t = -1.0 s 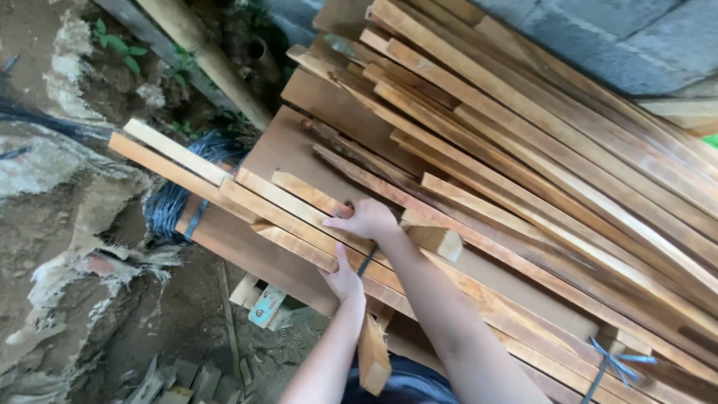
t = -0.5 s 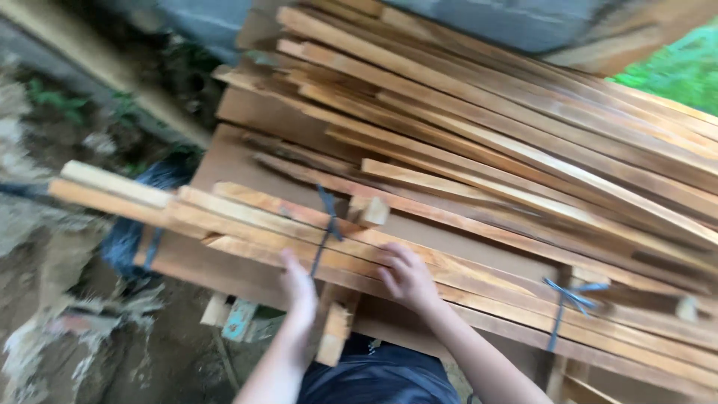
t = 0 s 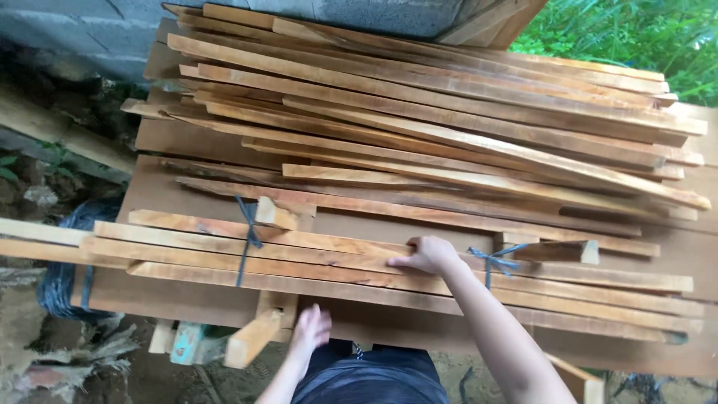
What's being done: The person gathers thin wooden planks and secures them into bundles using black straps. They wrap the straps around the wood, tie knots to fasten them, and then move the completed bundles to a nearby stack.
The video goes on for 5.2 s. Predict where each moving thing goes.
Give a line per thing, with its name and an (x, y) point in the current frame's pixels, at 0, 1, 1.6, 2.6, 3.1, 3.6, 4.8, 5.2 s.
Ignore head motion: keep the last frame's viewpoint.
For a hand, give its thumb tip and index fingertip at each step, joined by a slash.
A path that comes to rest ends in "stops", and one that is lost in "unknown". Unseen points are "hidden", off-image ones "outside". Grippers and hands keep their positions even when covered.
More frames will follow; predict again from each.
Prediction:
strapped bundle of thin wooden planks: (350, 269) (369, 288) (532, 369) outside outside outside outside outside
left hand: (315, 313)/(318, 310) (329, 312)/(332, 312) outside/(469, 374) outside outside outside outside outside
right hand: (389, 265)/(413, 248) (422, 288)/(428, 263) outside/(623, 350) outside outside outside outside outside

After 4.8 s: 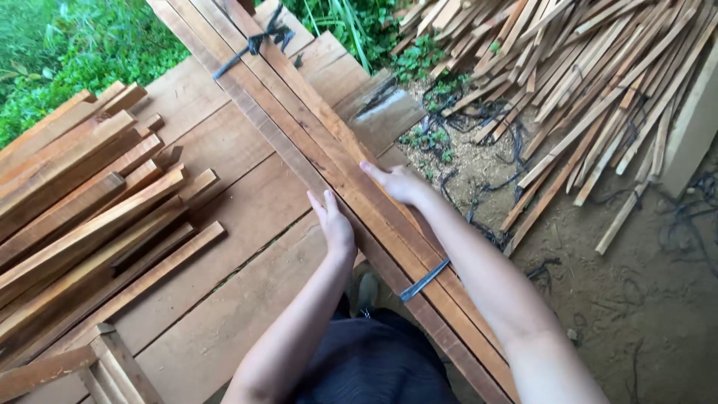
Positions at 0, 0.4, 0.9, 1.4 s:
right hand: (361, 164)/(383, 182) (365, 174)/(372, 184) (374, 169)/(370, 174) (367, 167)/(373, 152)

